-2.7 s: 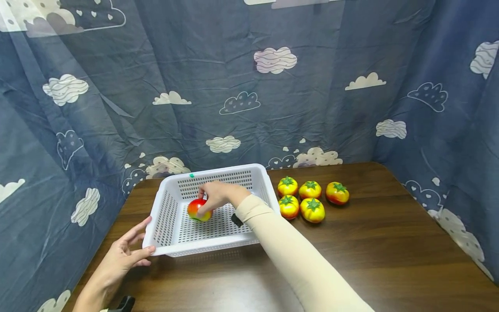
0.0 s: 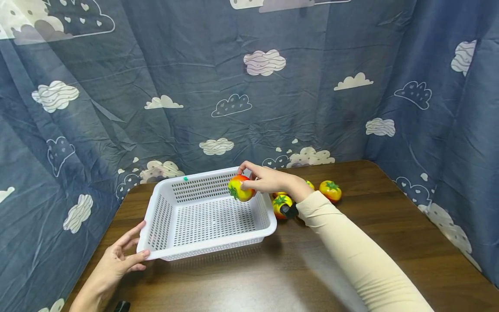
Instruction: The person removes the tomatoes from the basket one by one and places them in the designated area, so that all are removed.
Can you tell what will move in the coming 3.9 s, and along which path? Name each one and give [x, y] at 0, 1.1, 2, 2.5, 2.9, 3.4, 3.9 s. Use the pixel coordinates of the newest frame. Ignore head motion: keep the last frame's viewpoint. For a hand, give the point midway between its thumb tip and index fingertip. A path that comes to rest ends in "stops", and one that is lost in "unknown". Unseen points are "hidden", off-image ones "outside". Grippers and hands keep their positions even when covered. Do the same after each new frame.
red and yellow tomato: [242, 188] [274, 184] [314, 191] [327, 199] [333, 206] [334, 213] [333, 216]
right hand: [247, 181] [283, 177] [323, 184] [336, 192] [342, 198] [343, 205] [342, 208]

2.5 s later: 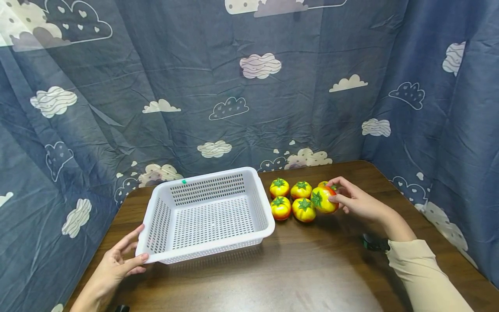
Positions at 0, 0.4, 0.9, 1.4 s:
red and yellow tomato: [324, 199] [331, 206] [332, 213] [331, 216]
right hand: [333, 192] [340, 198] [341, 205] [340, 208]

